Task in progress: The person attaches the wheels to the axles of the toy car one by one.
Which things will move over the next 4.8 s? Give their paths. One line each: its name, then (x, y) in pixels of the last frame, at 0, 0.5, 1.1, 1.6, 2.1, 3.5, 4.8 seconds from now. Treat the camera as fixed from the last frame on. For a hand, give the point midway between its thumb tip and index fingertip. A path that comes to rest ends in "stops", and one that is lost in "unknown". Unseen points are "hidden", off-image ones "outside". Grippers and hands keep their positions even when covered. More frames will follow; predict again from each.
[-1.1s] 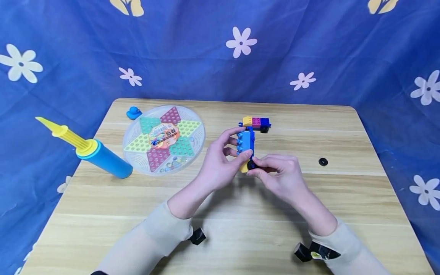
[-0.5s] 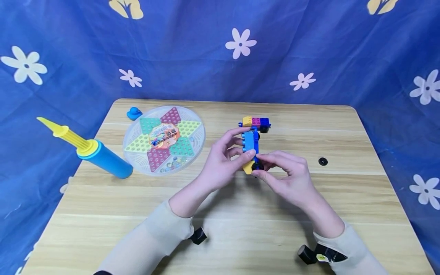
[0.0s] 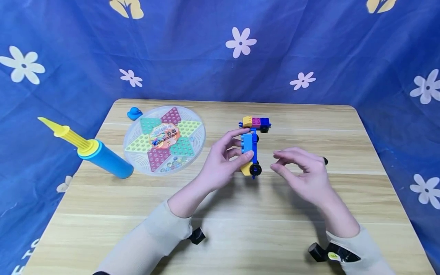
light blue and yellow block toy car: (249, 153) (247, 152) (242, 153) (241, 156) (240, 158) (249, 163) (252, 163)
black toy wheel: (255, 170) (254, 169) (245, 170) (243, 172) (243, 174) (254, 180) (258, 179)
black toy wheel: (325, 161) (325, 161) (322, 160) (326, 164) (325, 163) (290, 148) (258, 156)
left hand: (240, 142) (238, 141) (236, 143) (235, 144) (235, 145) (244, 152) (247, 154)
right hand: (262, 162) (297, 154) (308, 160) (311, 162) (313, 163) (279, 150) (246, 156)

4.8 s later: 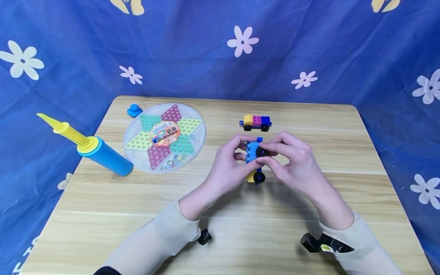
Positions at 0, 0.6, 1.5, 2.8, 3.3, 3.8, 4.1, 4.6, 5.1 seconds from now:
light blue and yellow block toy car: (254, 161) (252, 161) (253, 161) (254, 155) (260, 150) (263, 150) (263, 149) (262, 143) (259, 143)
black toy wheel: (259, 177) (257, 177) (257, 177) (241, 165) hidden hidden hidden hidden hidden
black toy wheel: (261, 152) (260, 153) (261, 154) hidden (271, 159) (274, 161) (273, 160) (271, 151) (267, 150)
left hand: (249, 151) (247, 152) (248, 154) (243, 154) (239, 151) (241, 151) (242, 150) (242, 143) (239, 142)
right hand: (248, 153) (248, 153) (247, 155) (249, 157) (263, 151) (265, 150) (265, 150) (263, 143) (258, 143)

